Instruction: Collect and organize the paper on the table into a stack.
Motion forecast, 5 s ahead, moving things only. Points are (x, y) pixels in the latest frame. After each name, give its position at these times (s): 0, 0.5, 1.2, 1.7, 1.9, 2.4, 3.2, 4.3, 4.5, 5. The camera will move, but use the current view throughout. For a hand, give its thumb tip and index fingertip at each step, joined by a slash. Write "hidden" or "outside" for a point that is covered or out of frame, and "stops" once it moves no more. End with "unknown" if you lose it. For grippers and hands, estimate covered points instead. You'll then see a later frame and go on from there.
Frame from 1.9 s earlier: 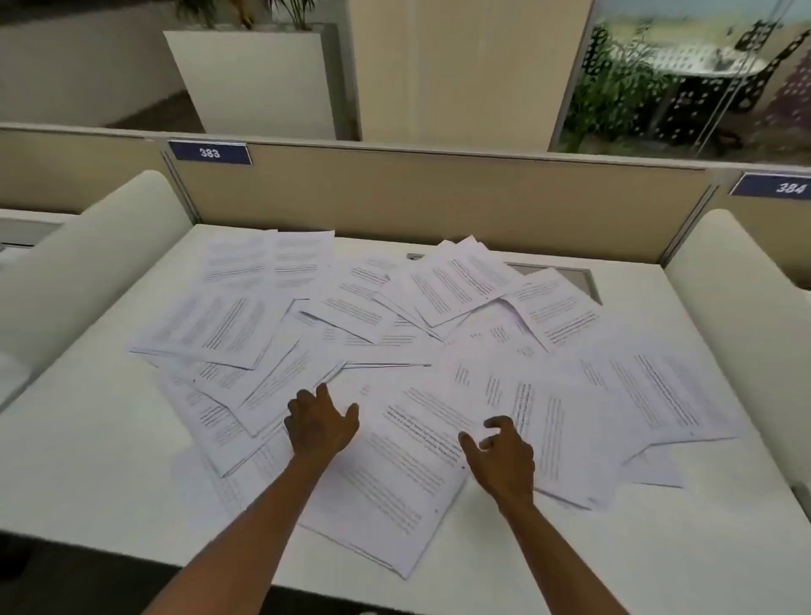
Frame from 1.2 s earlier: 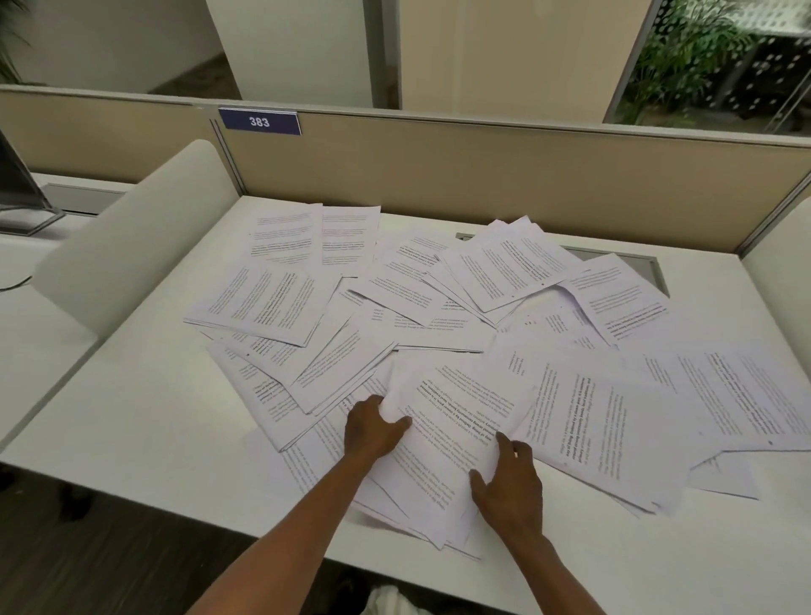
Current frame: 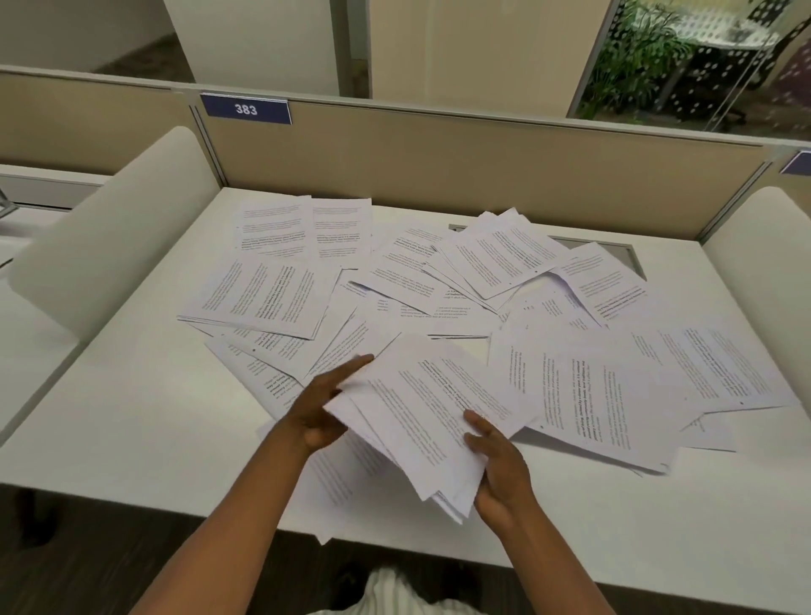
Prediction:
stack of printed paper: (424, 418) (384, 418) (331, 418) (387, 410) (402, 434) (545, 437) (571, 384) (578, 396) (577, 390) (614, 401)
small pile of printed sheets: (589, 399) (589, 399) (589, 399) (589, 399) (589, 399) (589, 399) hidden hidden hidden (608, 373)
left hand: (367, 361)/(381, 361) (351, 435)/(340, 408) (294, 392)/(301, 336) (354, 376)/(346, 362) (374, 398)/(366, 375) (499, 437)/(498, 429) (568, 385)/(513, 405) (574, 403)/(538, 412) (573, 399)/(532, 411) (554, 399)/(538, 406)
right hand: (457, 442)/(457, 419) (391, 447)/(403, 427) (370, 370)/(374, 332) (444, 374)/(445, 361) (442, 416)/(468, 379) (578, 414)/(578, 383) (555, 346)/(554, 321) (560, 360)/(554, 344) (553, 351)/(551, 336) (570, 403)/(560, 372)

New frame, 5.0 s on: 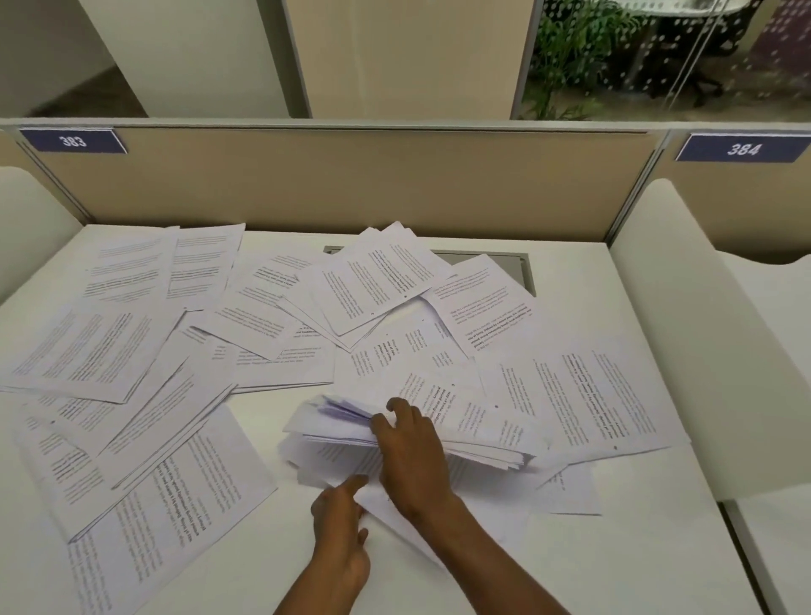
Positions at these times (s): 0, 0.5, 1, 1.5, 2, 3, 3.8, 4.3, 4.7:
stack of printed paper: (431, 469) (411, 461) (438, 464) (412, 469) (415, 408) (454, 397) (573, 414) (570, 419) (572, 439)
left hand: (363, 470)/(352, 476) (375, 476)/(359, 476) (413, 475)/(373, 473) (384, 468)/(368, 465) (362, 458)/(355, 442) (408, 412)/(407, 379) (539, 372)/(534, 347) (544, 389)/(539, 360) (524, 403)/(506, 368)
right hand: (392, 469)/(376, 433) (422, 412)/(421, 405) (462, 408)/(469, 379) (431, 431)/(419, 417) (470, 446)/(491, 398) (496, 448)/(515, 422) (586, 433)/(606, 433) (586, 443)/(614, 429) (591, 465)/(630, 446)

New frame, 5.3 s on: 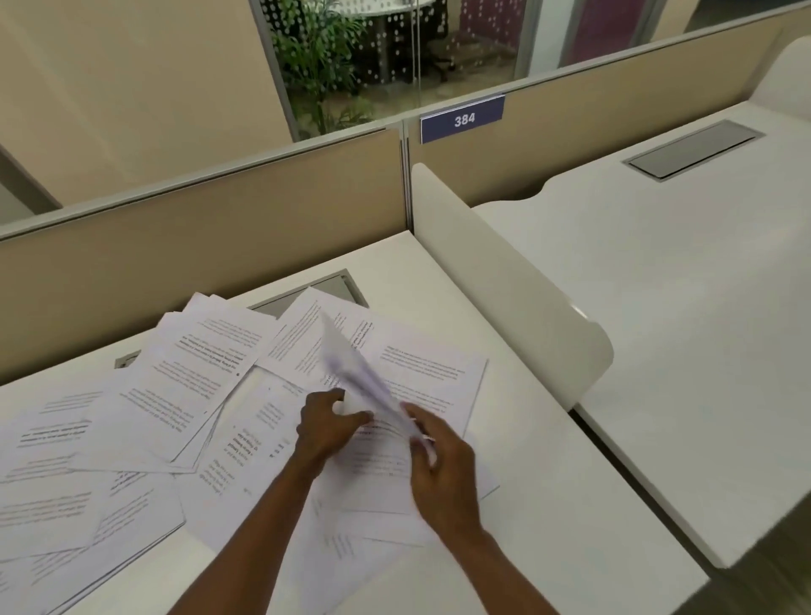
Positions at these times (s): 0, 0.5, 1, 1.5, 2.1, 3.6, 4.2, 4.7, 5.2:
stack of printed paper: (374, 406) (420, 434) (463, 414) (391, 476) (358, 366) (389, 477) (373, 488) (354, 476) (344, 473)
printed paper sheet: (247, 450) (247, 450) (247, 450) (247, 450) (247, 450) (247, 450) (247, 450) (247, 450) (283, 387)
left hand: (373, 413)/(355, 407) (385, 408)/(379, 393) (373, 486)/(346, 431) (332, 524)/(310, 493) (318, 371)/(311, 376) (359, 413)/(356, 386) (351, 445)/(353, 408) (334, 436)/(318, 408) (309, 410)/(258, 378)
right hand: (417, 434)/(411, 404) (440, 445)/(449, 418) (492, 407)/(503, 361) (431, 484)/(436, 451) (368, 328)/(370, 314) (410, 503)/(424, 472) (396, 533)/(409, 508) (381, 494)/(393, 485) (378, 487)/(384, 481)

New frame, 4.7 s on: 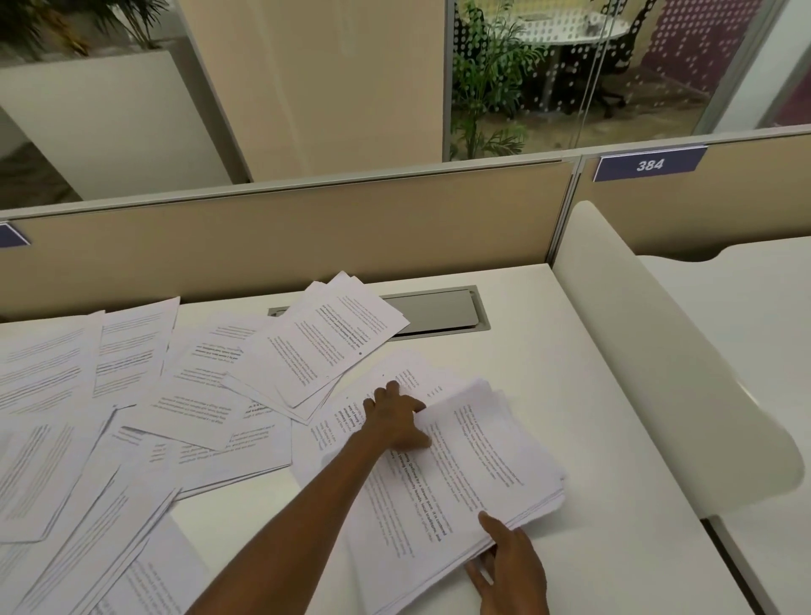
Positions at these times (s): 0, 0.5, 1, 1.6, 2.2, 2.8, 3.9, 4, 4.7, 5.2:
stack of printed paper: (444, 488) (436, 481) (432, 470) (453, 491) (429, 480) (405, 469) (390, 445) (387, 438) (371, 464) (376, 465)
printed paper sheet: (348, 412) (401, 380) (404, 374) (343, 508) hidden hidden hidden hidden hidden hidden
left hand: (432, 442)/(421, 409) (417, 409)/(378, 363) (410, 397)/(383, 376) (387, 428)/(373, 421) (391, 470)/(379, 422) (346, 481)/(316, 419) (345, 480)/(298, 425) (324, 467)/(287, 413) (260, 394)/(261, 378) (275, 397)/(260, 384)
right hand: (471, 518)/(482, 514) (469, 510)/(474, 506) (451, 487)/(495, 475) (502, 484)/(519, 453) (470, 453)/(522, 435) (460, 477)/(496, 416) (435, 459)/(457, 419) (434, 455)/(449, 425) (417, 476)/(425, 455) (415, 499)/(435, 437)

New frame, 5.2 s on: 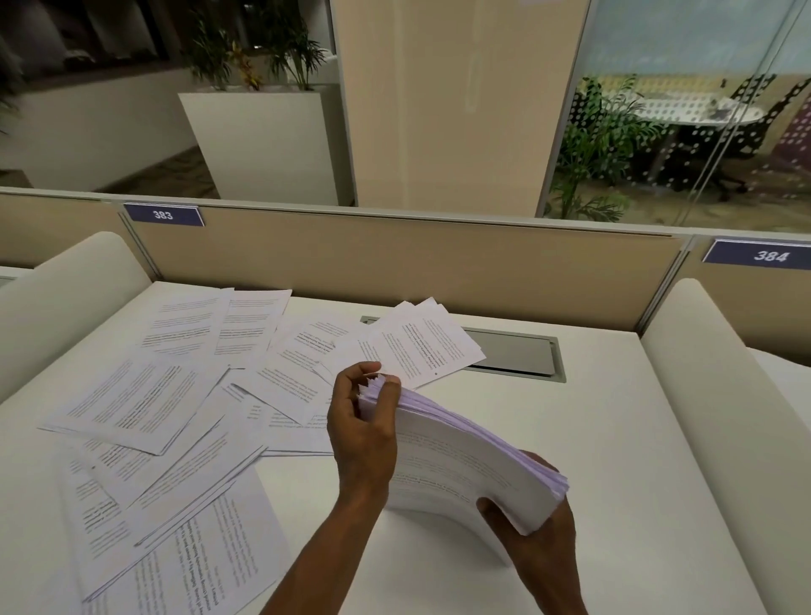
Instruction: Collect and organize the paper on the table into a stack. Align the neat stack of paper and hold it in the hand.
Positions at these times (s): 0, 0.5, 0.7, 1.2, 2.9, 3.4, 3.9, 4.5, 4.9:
stack of printed paper: (456, 463) (462, 466) (478, 446) (451, 372) hidden hidden hidden hidden (175, 413)
left hand: (393, 379)/(380, 367) (422, 445)/(407, 419) (426, 440)/(412, 420) (413, 373)/(401, 383) unknown
right hand: (480, 508)/(508, 459) (484, 509)/(504, 483) (485, 478)/(505, 483) (466, 349)/(462, 326) unknown

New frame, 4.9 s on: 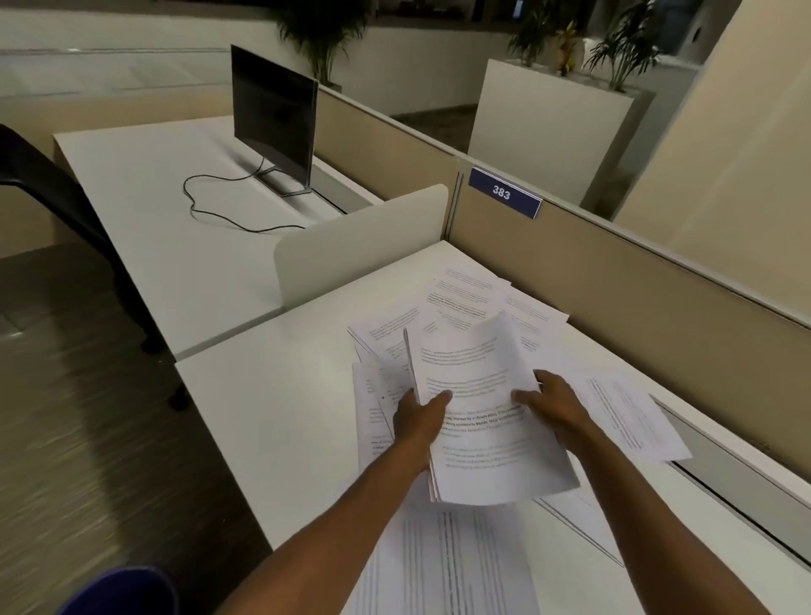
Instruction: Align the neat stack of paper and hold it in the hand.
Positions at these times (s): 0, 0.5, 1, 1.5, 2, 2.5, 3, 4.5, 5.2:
stack of printed paper: (488, 412) (435, 367) (433, 357) (521, 323) (433, 381) (435, 380) (508, 364) (460, 417) (467, 357)
printed paper sheet: (387, 332) (387, 332) (389, 351) hidden hidden hidden hidden hidden hidden
printed paper sheet: (412, 422) (412, 422) (412, 422) (412, 422) (412, 422) (373, 340) hidden hidden hidden
printed paper sheet: (459, 467) (459, 467) (459, 467) (459, 467) (459, 467) (459, 467) (459, 467) (418, 359) hidden
left hand: (447, 389)/(433, 385) (416, 361)/(393, 368) (414, 353)/(392, 345) (492, 351)/(481, 330) (395, 368)/(389, 357) (406, 363)/(385, 355) (482, 371)/(474, 337) (435, 392)/(417, 379) (421, 353)/(418, 327)
right hand: (514, 396)/(518, 384) (454, 341)/(456, 337) (441, 343)/(454, 333) (519, 354)/(495, 339) (448, 355)/(456, 349) (436, 364)/(459, 360) (519, 385)/(530, 372) (464, 398)/(487, 393) (507, 349)/(533, 342)

